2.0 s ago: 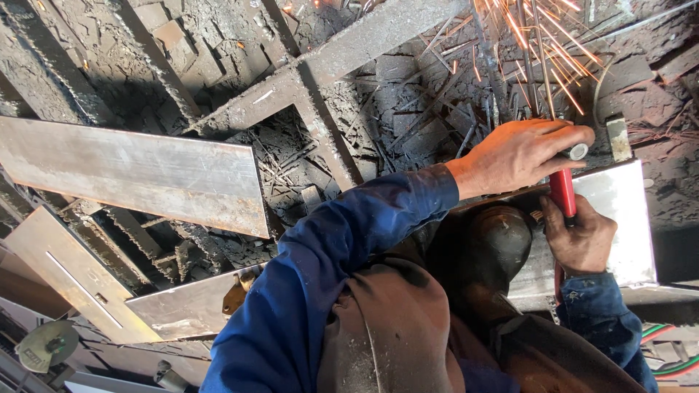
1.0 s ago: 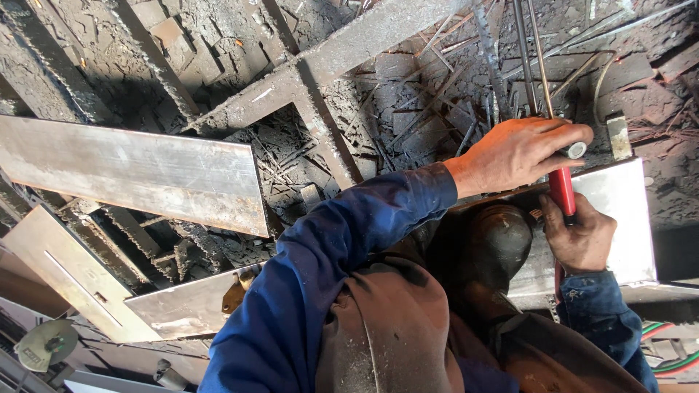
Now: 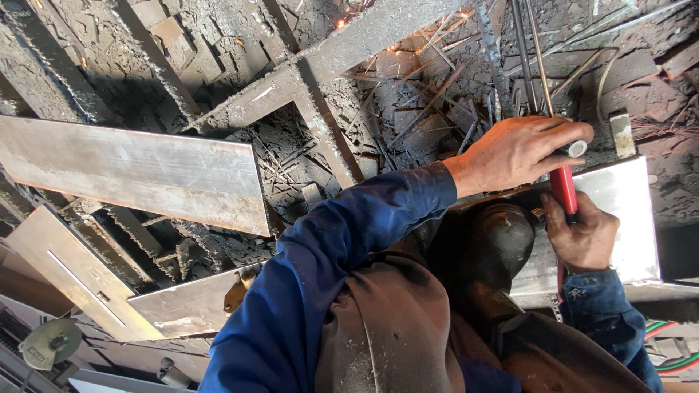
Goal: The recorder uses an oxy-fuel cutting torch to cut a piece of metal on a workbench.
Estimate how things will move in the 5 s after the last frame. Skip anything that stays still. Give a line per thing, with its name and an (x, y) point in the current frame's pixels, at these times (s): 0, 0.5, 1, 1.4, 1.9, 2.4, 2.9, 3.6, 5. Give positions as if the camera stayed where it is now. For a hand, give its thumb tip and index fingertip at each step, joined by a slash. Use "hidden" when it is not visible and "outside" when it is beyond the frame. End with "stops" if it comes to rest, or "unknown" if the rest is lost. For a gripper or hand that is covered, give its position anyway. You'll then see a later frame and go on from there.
oxy-fuel cutting torch with red handle: (561, 177) (561, 177) (561, 176) (560, 176) (561, 178) (561, 178) (561, 180) (560, 179) (692, 210)
right hand: (546, 199)/(556, 195) (547, 198)/(555, 196) (548, 198)/(556, 196) (548, 198)/(556, 196) (546, 198)/(555, 196) (546, 199)/(556, 196) (547, 200)/(556, 195) (547, 199)/(557, 195) (627, 247)/(621, 247)

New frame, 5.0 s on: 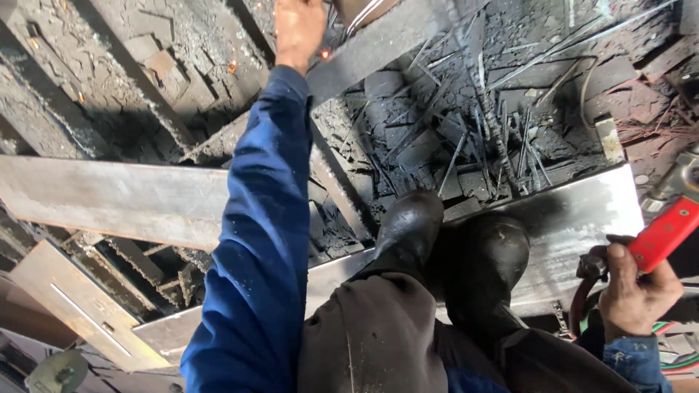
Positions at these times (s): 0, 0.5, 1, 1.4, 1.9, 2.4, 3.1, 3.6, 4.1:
oxy-fuel cutting torch with red handle: (677, 216) (647, 217) (639, 223) (624, 213) (639, 208) (665, 205) (669, 212) (692, 246) (687, 265)
right hand: (617, 255)/(613, 255) (594, 254)/(592, 255) (588, 260)/(586, 255) (581, 254)/(581, 252) (587, 248)/(587, 246) (600, 248)/(599, 253) (604, 251)/(603, 251) (618, 276)/(609, 278) (637, 281)/(627, 284)

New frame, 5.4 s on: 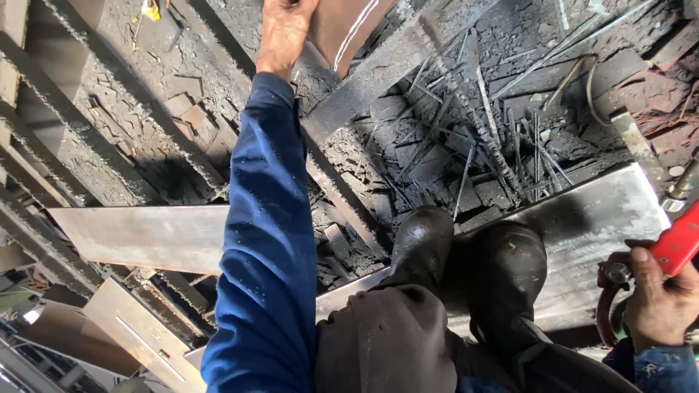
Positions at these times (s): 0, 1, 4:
oxy-fuel cutting torch with red handle: (687, 227) (678, 205) (658, 212)
rusty steel plate with white chalk lines: (344, 24) (335, 30) (315, 39)
left hand: outside (305, 20)/(309, 10) (292, 8)/(292, 12)
right hand: (638, 256)/(631, 260) (624, 256)/(620, 254) (607, 263)/(608, 263)

